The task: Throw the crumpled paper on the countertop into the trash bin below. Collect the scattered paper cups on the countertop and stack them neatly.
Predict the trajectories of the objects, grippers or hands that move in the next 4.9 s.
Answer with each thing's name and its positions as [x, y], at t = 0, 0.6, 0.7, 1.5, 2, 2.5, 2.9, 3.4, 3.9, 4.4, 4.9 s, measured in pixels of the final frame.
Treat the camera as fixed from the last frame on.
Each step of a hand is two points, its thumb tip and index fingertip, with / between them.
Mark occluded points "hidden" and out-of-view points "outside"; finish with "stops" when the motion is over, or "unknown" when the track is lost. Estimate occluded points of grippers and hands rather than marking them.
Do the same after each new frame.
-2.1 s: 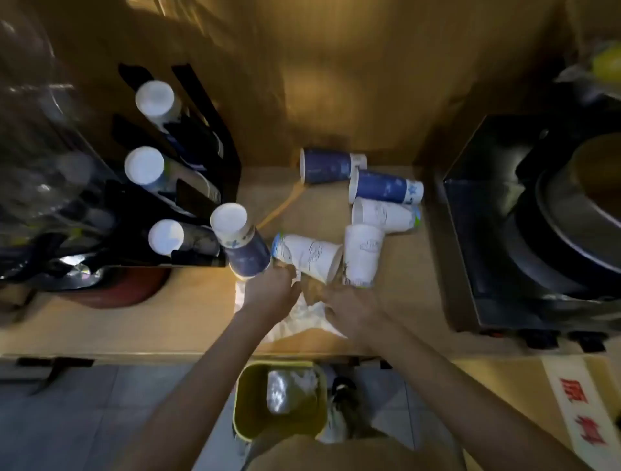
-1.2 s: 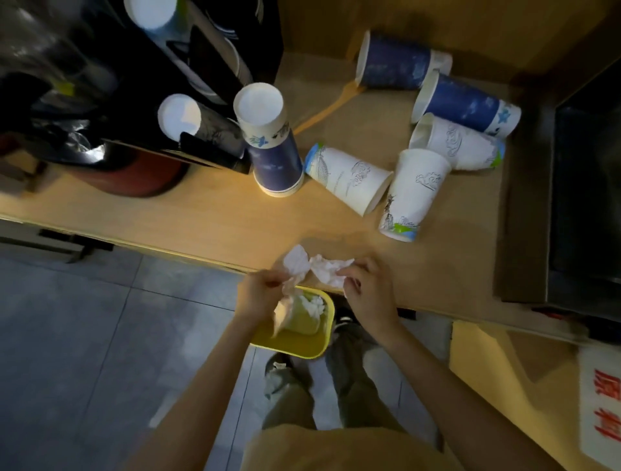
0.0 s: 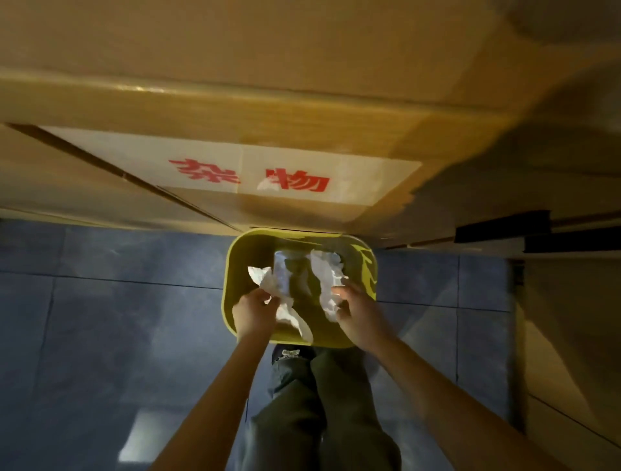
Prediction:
crumpled white paper: [283, 306] [301, 280] stops
left hand: [275, 294]/[272, 297] [290, 278]/[290, 303] [304, 255]/[303, 282] unknown
right hand: [338, 306]/[331, 285] [371, 281]/[362, 289] [388, 268]/[382, 298] unknown

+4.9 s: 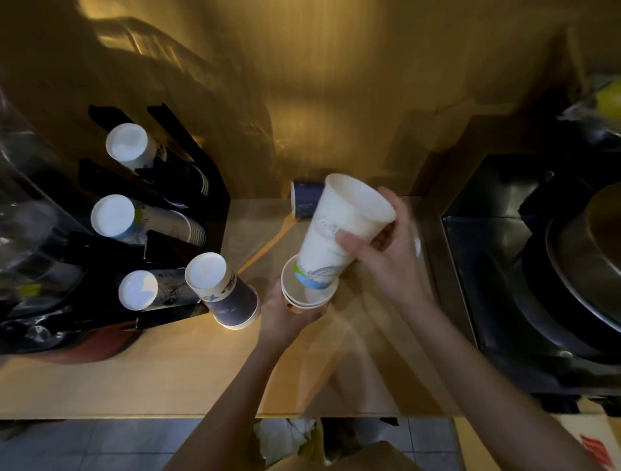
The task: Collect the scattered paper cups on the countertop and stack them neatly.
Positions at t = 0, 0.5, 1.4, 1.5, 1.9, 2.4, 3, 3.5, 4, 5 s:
white paper cup with blue base: [306, 307] [299, 307] [291, 286] [290, 284] [287, 276] stops
white paper cup with green and blue base: [340, 231] [309, 274] [282, 247] stops
blue paper cup: [383, 238] [383, 238] [383, 238] [383, 238] [383, 238] [386, 198] [385, 219] [377, 237] [369, 257] [383, 287]
blue paper cup: [309, 199] [309, 199] [309, 199] [309, 199] [309, 199] [333, 192] [327, 205] [332, 168] [356, 192] [381, 256]
left hand: [328, 311]/[296, 271] [326, 309]/[299, 273] [301, 270]/[262, 248] [299, 268]/[261, 249] [300, 281]/[292, 287] [321, 170]/[311, 169] [306, 198]/[305, 200] [312, 146]/[310, 147] [352, 199]/[348, 197] [379, 289]/[366, 247]
right hand: [338, 239]/[376, 190] [300, 305]/[322, 246] [282, 276]/[288, 223] [280, 278]/[289, 222] [338, 240]/[331, 231] [359, 237]/[370, 196] [365, 250]/[373, 216] [351, 277]/[380, 238] [347, 281]/[372, 246] [362, 295]/[390, 256]

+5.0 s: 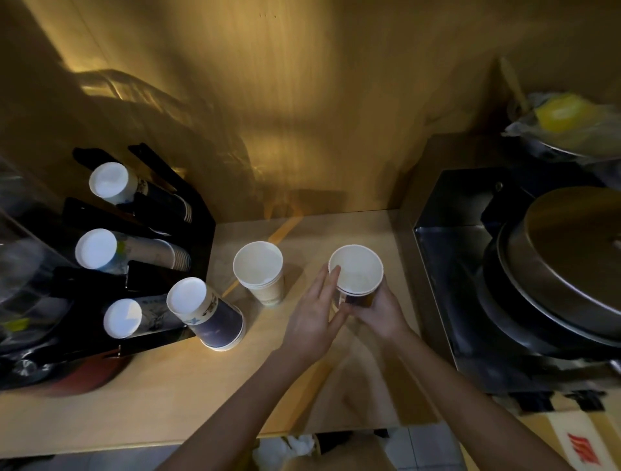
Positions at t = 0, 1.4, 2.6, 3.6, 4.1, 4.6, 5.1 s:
blue paper cup: [207, 314] [198, 318] [256, 322] [393, 207] [358, 255] [354, 269] [368, 271]
blue paper cup: hidden hidden hidden [242, 289] [255, 296] [267, 295] [291, 293]
left hand: [352, 302]/[338, 262] [191, 325]/[185, 303] [208, 315]/[199, 295] [188, 303]/[212, 294] [205, 309]/[227, 309] [225, 306]/[234, 301] [244, 299]/[246, 279]
right hand: [340, 308]/[365, 269] [174, 303]/[190, 264] [245, 357]/[230, 286] [359, 232]/[419, 172] [340, 284]/[386, 224] [338, 294]/[368, 252] [288, 322]/[267, 259]

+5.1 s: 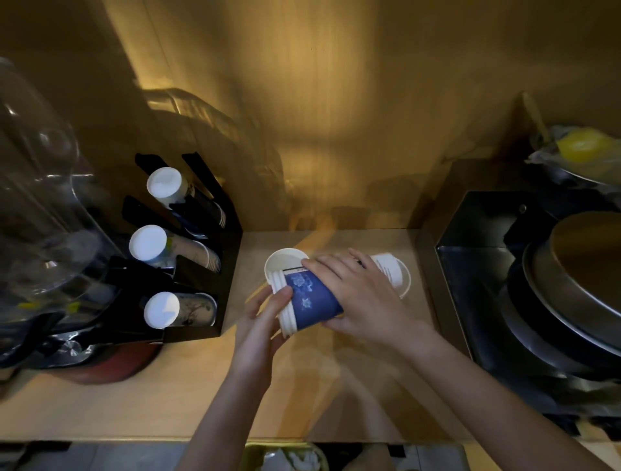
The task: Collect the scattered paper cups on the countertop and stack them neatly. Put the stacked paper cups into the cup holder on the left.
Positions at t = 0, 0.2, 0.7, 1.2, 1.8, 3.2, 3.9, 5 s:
white paper cup with blue base: [297, 306] [297, 306] [297, 306] [297, 306] hidden [288, 294] hidden hidden
blue paper cup: [328, 292] [329, 297] [378, 252] [407, 233] [381, 277] stops
white paper cups with blue base: hidden hidden [289, 291] [281, 279] [292, 285] [273, 216] [293, 267] [298, 277]
left hand: [287, 293]/[284, 279] [291, 297]/[288, 283] [250, 284]/[265, 276] [241, 283]/[257, 284] [256, 287]/[268, 288] [293, 230]/[266, 181] [309, 286]/[283, 241] [315, 295]/[285, 246]
right hand: [320, 322]/[305, 262] [320, 326]/[307, 270] [361, 282]/[354, 230] [379, 255]/[421, 206] [368, 302]/[394, 257] [267, 275]/[283, 227] [283, 301]/[297, 258] [312, 274]/[283, 289]

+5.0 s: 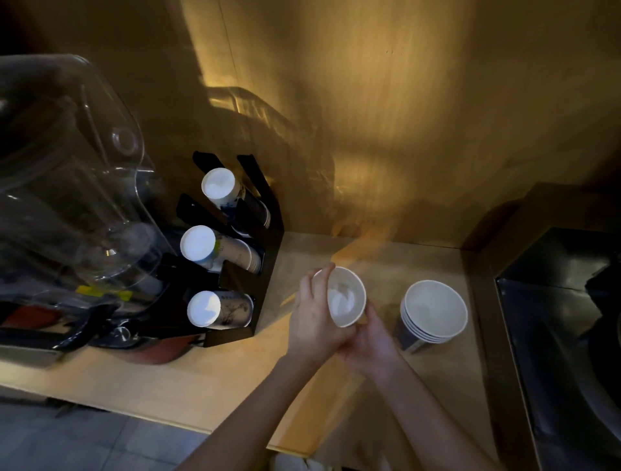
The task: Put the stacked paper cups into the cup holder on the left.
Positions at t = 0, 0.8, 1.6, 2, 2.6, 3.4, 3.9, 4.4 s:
white paper cup with blue base: hidden [214, 238] [195, 300] [211, 310] [205, 308] stops
blue paper cup: [412, 338] [412, 338] [412, 338] [412, 338] [412, 338] [428, 303] [440, 278] [343, 208]
blue paper cup: [435, 309] [435, 309] [435, 309] [435, 309] [435, 309] [440, 310] [403, 284] [294, 272]
white paper cups with blue base: [341, 296] [168, 325] hidden hidden hidden hidden hidden hidden
left hand: [358, 320]/[332, 264] [111, 262]/[160, 245] [180, 323]/[162, 275] [196, 321]/[192, 294] [234, 274]/[232, 270] [457, 346]/[432, 273] [434, 318]/[389, 244] [317, 291]/[282, 228]
right hand: [356, 294]/[323, 306] [172, 306]/[205, 243] [187, 332]/[206, 287] [182, 354]/[197, 331] [317, 353]/[312, 338] [438, 335]/[409, 354] [437, 276]/[387, 281] [304, 250]/[317, 222]

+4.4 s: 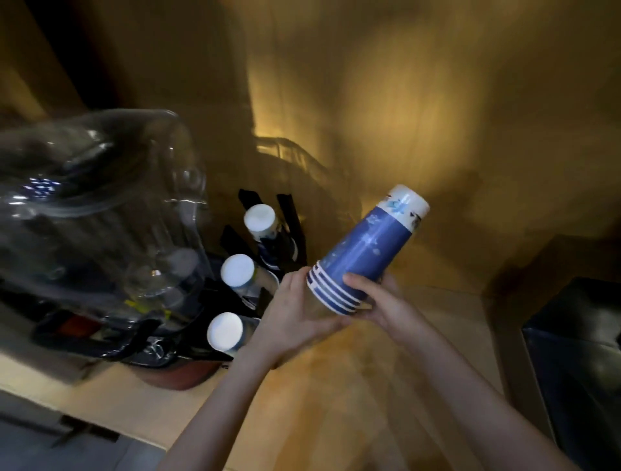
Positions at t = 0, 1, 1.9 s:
blue paper cup: [374, 246] [254, 191] [258, 215]
left hand: [350, 321]/[318, 260] [263, 188]/[233, 148] [270, 213]/[245, 200]
right hand: [340, 281]/[349, 257] [244, 234]/[263, 191] [262, 231]/[267, 206]

